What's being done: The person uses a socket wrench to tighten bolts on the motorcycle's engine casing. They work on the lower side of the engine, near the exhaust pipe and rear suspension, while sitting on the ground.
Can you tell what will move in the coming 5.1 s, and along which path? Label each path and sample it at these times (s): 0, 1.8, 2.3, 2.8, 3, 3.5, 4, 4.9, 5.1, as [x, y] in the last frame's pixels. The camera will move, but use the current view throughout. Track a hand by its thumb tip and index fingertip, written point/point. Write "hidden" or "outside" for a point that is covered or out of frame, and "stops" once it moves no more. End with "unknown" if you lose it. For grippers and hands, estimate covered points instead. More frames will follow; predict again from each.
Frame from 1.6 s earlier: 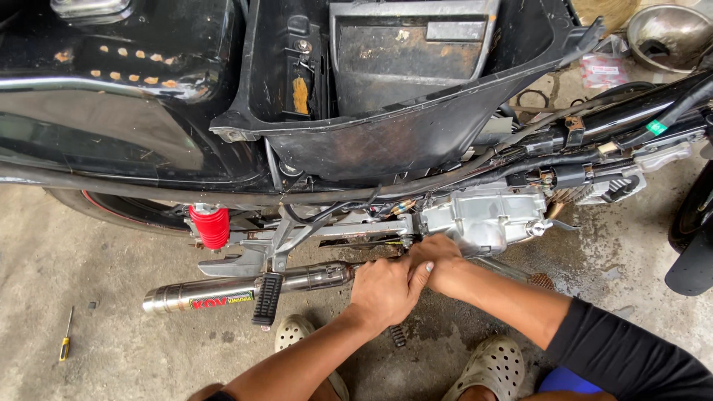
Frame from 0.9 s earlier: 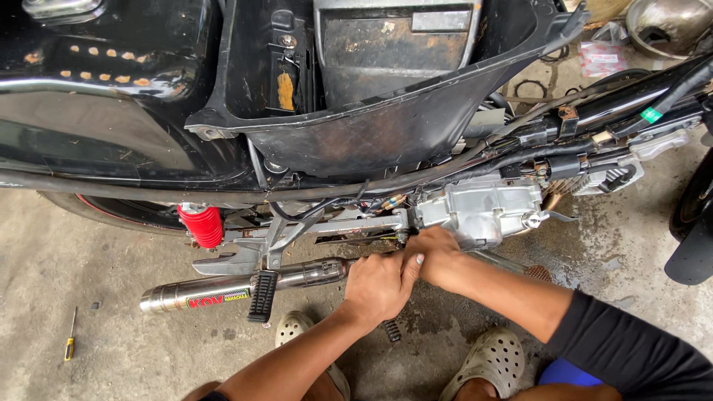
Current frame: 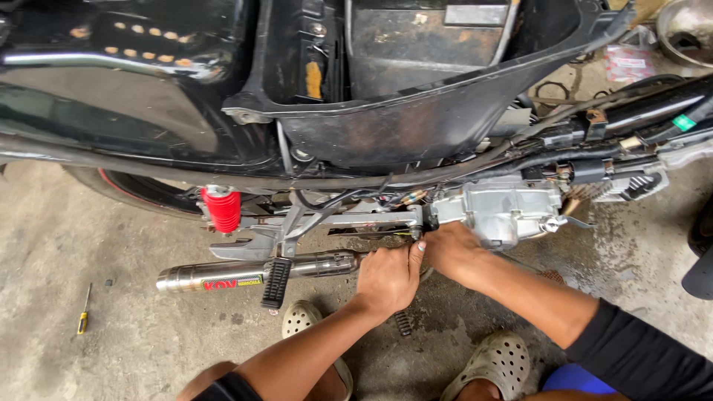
small dark abrasive pad: hidden hidden hidden [637, 318] [504, 246] [477, 222] [466, 228] [431, 244] [426, 250]

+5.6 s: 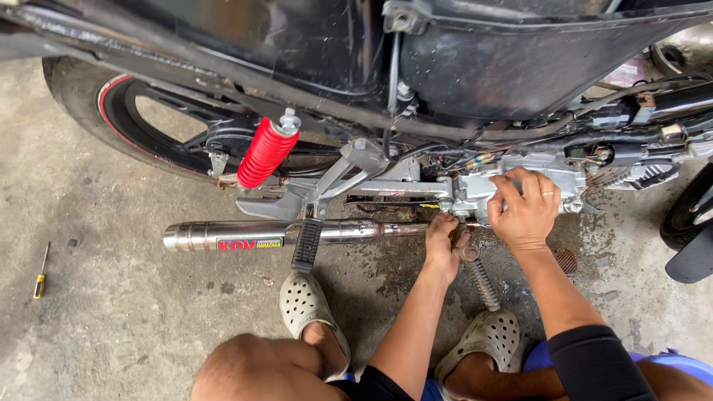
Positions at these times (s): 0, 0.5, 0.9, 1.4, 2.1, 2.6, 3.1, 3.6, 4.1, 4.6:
left hand: [456, 219]/[449, 211] [448, 227]/[442, 217] [430, 207]/[441, 206] [429, 228]/[435, 212] [425, 232]/[419, 213] [451, 224]/[445, 219] [460, 225]/[459, 221] [443, 221]/[442, 219] [436, 220]/[433, 225] [462, 217]/[456, 222]

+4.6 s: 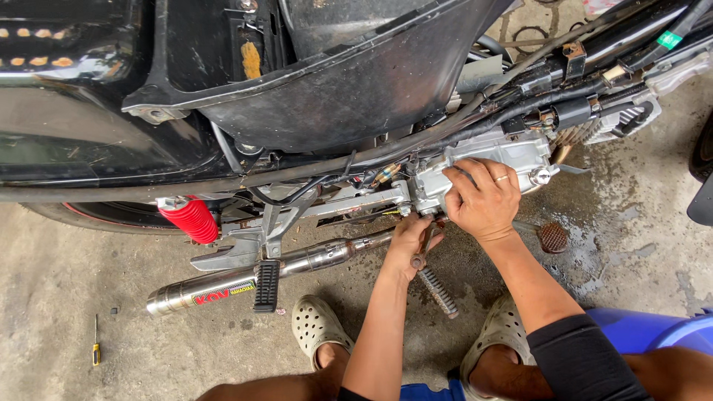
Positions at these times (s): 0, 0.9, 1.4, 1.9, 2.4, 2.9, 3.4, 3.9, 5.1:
left hand: [430, 214]/[429, 219] [417, 212]/[419, 211] [394, 188]/[421, 204] [403, 200]/[424, 215] [399, 201]/[420, 204] [415, 195]/[427, 203] [420, 203]/[428, 223] [422, 188]/[419, 206] [420, 192]/[429, 204]

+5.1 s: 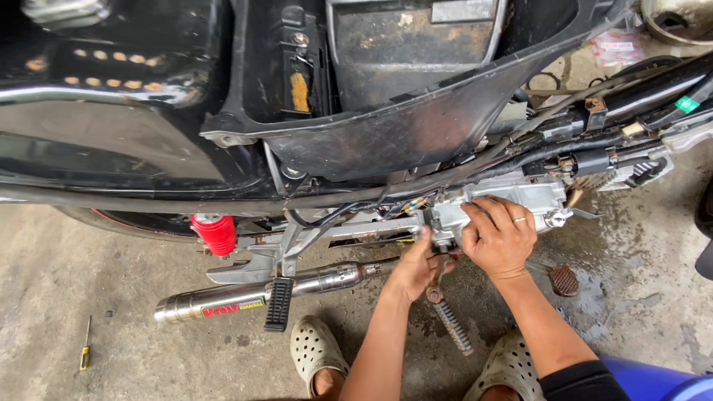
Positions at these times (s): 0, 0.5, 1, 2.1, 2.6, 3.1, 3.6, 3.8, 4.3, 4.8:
left hand: [436, 222]/[441, 234] [441, 230]/[445, 246] [442, 231]/[445, 241] [437, 234]/[440, 237] [422, 227]/[445, 238] [436, 230]/[434, 234] [426, 223]/[439, 239] [415, 223]/[440, 231] [417, 224]/[439, 237] [408, 223]/[440, 235]
right hand: [480, 216]/[463, 206] [480, 214]/[463, 205] [479, 216]/[463, 205] [481, 215]/[467, 205] [475, 215]/[470, 206] [483, 213]/[481, 204] [477, 219]/[467, 205] stops

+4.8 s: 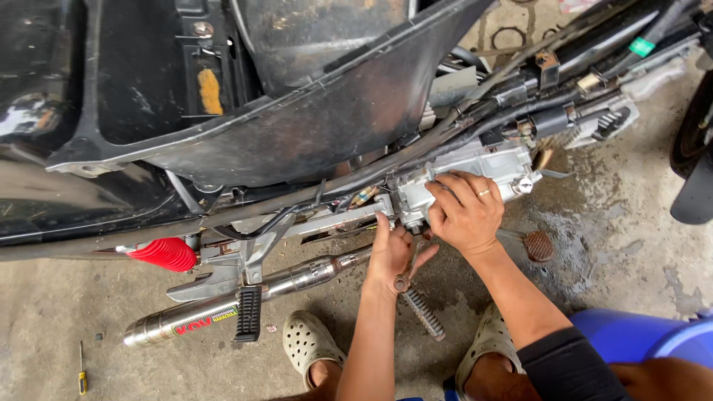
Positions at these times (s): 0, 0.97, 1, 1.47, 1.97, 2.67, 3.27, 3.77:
left hand: [374, 209]/[413, 215] [390, 207]/[419, 206] [395, 210]/[418, 210] [405, 229]/[411, 212] [341, 212]/[350, 193] [399, 217]/[419, 222] [396, 210]/[412, 217] [389, 247]/[392, 239]
right hand: [442, 193]/[426, 185] [447, 190]/[428, 181] [447, 190]/[427, 181] [446, 191]/[434, 180] [436, 176]/[428, 171] [447, 194]/[427, 189] [444, 191]/[425, 184] [415, 232]/[394, 210]

